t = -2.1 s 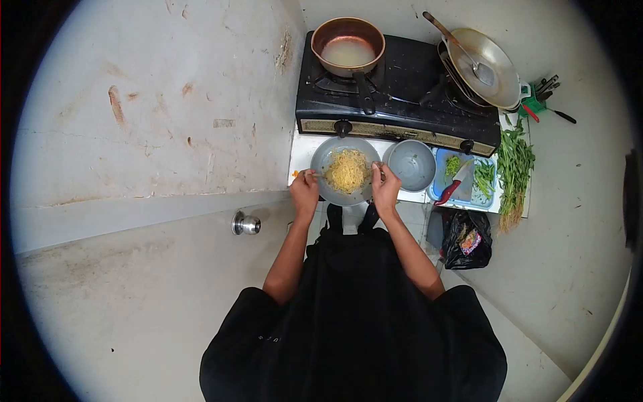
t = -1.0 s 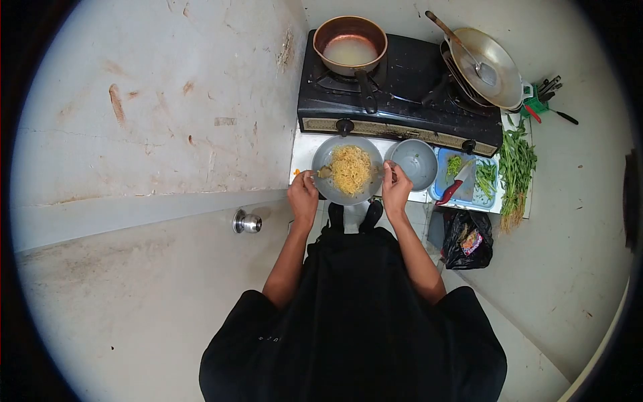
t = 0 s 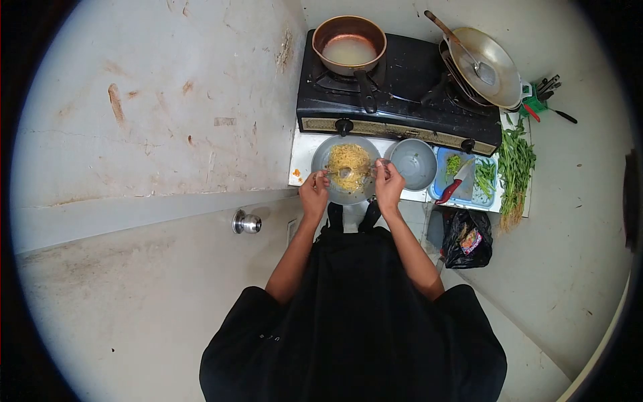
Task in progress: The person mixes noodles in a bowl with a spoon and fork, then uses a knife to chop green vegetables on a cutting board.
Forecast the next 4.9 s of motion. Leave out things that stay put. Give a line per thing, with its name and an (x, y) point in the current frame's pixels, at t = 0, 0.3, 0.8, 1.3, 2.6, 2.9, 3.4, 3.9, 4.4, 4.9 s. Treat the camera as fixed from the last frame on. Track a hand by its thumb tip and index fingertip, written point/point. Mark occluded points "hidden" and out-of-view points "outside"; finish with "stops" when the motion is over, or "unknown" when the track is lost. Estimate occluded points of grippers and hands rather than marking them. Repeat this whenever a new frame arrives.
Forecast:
metal spoon: (335, 174) (318, 167) (325, 167) (323, 184) (326, 168) (315, 150) (325, 154) (318, 178) (312, 175) (314, 168)
metal fork: (371, 167) (375, 165) (372, 161) (372, 178) (365, 165) (368, 159) (365, 157) (359, 183) (365, 173) (369, 165)
left hand: (320, 169)/(326, 170) (307, 164)/(311, 164) (313, 160)/(320, 160) (314, 180)/(320, 180) (318, 167)/(322, 165) (306, 152)/(311, 148) (317, 147)/(323, 148) (307, 172)/(313, 173) (303, 167)/(306, 169) (304, 163)/(311, 162)
right hand: (378, 161)/(377, 159) (386, 156)/(385, 154) (380, 155)/(377, 153) (379, 173)/(378, 172) (371, 161)/(371, 159) (377, 156)/(377, 152) (371, 155)/(370, 151) (364, 180)/(363, 177) (368, 169)/(367, 167) (377, 160)/(375, 158)

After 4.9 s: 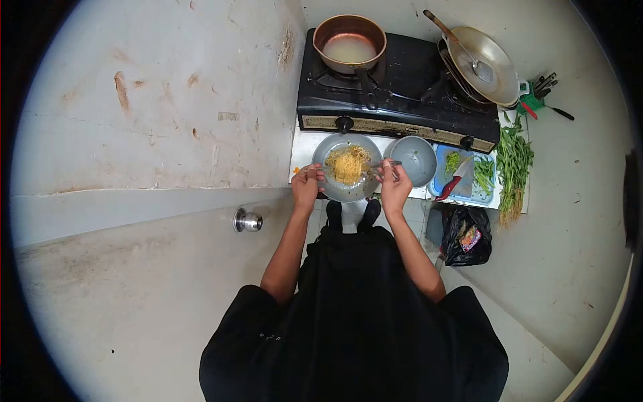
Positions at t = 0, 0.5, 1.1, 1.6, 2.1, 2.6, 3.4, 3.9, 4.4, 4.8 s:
metal spoon: (323, 169) (317, 171) (329, 169) (325, 181) (333, 166) (335, 143) (331, 178) (323, 181) (330, 167) (336, 163)
left hand: (312, 164)/(320, 163) (312, 166)/(314, 164) (320, 165)/(326, 166) (314, 172)/(319, 173) (327, 166)/(329, 163) (324, 142)/(329, 140) (316, 171)/(321, 172) (314, 174)/(318, 175) (319, 163)/(325, 162) (330, 156)/(335, 157)

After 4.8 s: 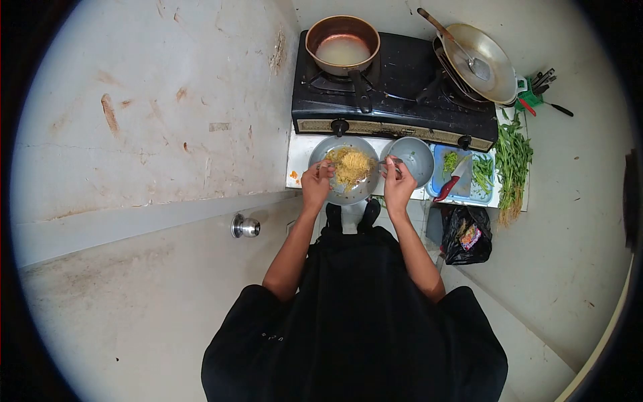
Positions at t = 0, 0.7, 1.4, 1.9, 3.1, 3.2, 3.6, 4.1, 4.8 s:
metal spoon: (332, 167) (325, 165) (321, 185) (330, 181) (331, 178) (332, 182) (348, 182) (320, 155) (328, 167)
metal fork: (381, 164) (370, 162) (376, 171) (367, 175) (369, 163) (372, 163) (375, 167) (376, 168) (372, 173)
left hand: (326, 160)/(331, 160) (316, 163)/(321, 162) (309, 179)/(316, 178) (321, 182)/(325, 178) (321, 171)/(327, 173) (325, 177)/(330, 178) (341, 194)/(349, 186) (309, 157)/(313, 154) (318, 162)/(324, 162)
right hand: (389, 158)/(387, 154) (375, 162)/(375, 158) (382, 166)/(379, 164) (372, 174)/(371, 170) (378, 157)/(376, 154) (381, 160)/(379, 157) (385, 165)/(383, 162) (383, 168)/(382, 164) (376, 172)/(375, 169)

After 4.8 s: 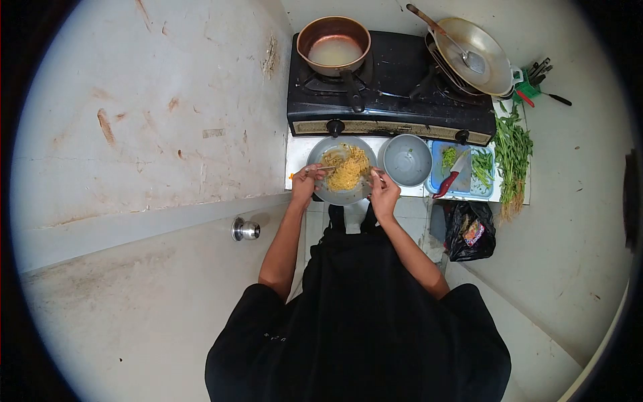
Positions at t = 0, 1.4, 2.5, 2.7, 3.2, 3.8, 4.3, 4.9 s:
metal spoon: (325, 168) (333, 146) (314, 171) (307, 174) (319, 170) (321, 190) (319, 189) (315, 165)
left hand: (315, 163)/(321, 163) (319, 142)/(324, 140) (303, 170)/(308, 166) (297, 169)/(300, 168) (310, 166)/(315, 166) (309, 186)/(315, 186) (308, 187)/(310, 185) (305, 169)/(307, 164)
right hand: (373, 170)/(372, 168) (377, 172)/(375, 163) (373, 169)/(372, 164) (369, 166)/(368, 163) (366, 158)/(366, 157) (374, 173)/(372, 171) (368, 173)/(368, 171) (376, 174)/(374, 170)

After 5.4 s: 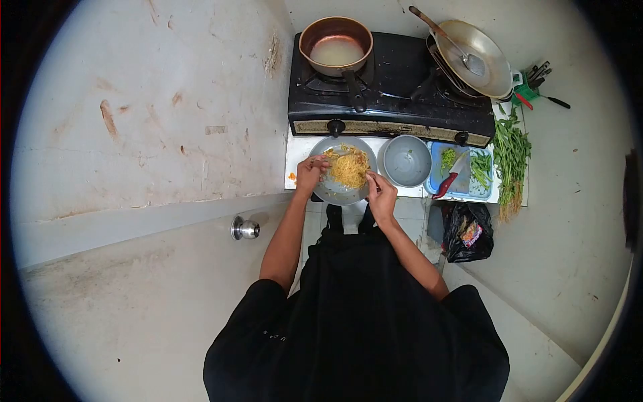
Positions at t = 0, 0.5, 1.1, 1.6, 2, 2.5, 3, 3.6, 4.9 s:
metal spoon: (331, 160) (326, 173) (307, 170) (318, 172) (317, 172) (317, 173) (330, 178) (342, 172) (327, 168)
metal fork: (366, 174) (361, 173) (369, 174) (366, 171) (370, 170) (370, 167) (367, 172) (375, 174) (354, 159)
left hand: (320, 154)/(325, 154) (310, 169)/(317, 170) (297, 167)/(299, 166) (308, 168)/(314, 168) (305, 169)/(311, 168) (305, 169)/(311, 169) (324, 177)/(326, 174) (337, 174)/(341, 169) (323, 172)/(325, 169)
right hand: (369, 175)/(368, 170) (372, 171)/(369, 169) (375, 170)/(375, 168) (371, 166)/(370, 164) (378, 166)/(375, 164) (376, 164)/(374, 161) (374, 169)/(371, 166) (381, 177)/(380, 171) (360, 163)/(357, 156)

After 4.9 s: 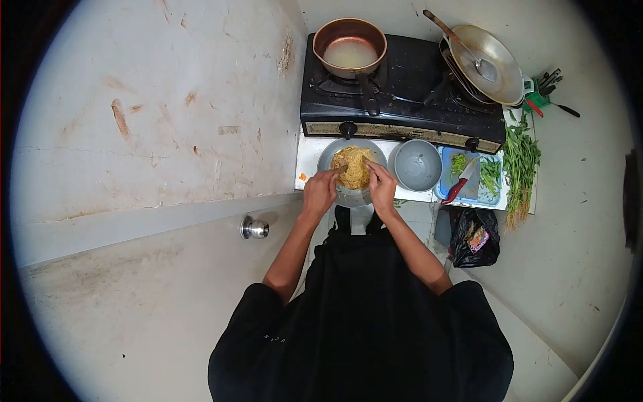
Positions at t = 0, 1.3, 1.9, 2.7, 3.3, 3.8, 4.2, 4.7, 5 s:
metal spoon: (339, 170) (330, 160) (324, 188) (338, 179) (323, 163) (335, 202) (340, 205) (338, 170) (340, 166)
metal fork: (366, 162) (373, 175) (378, 176) (374, 172) (381, 168) (374, 183) (375, 181) (377, 165) (380, 167)
left hand: (334, 174)/(336, 171) (322, 167)/(326, 163) (314, 198)/(313, 193) (332, 179)/(334, 175) (312, 170)/(313, 165) (325, 204)/(327, 201) (330, 201)/(334, 201) (328, 174)/(331, 170) (329, 176)/(333, 167)
right hand: (371, 166)/(369, 159) (379, 179)/(375, 171) (386, 182)/(384, 175) (382, 175)/(381, 169) (387, 168)/(386, 163) (379, 182)/(378, 178) (378, 181)/(378, 178) (390, 162)/(389, 159) (390, 163)/(389, 158)

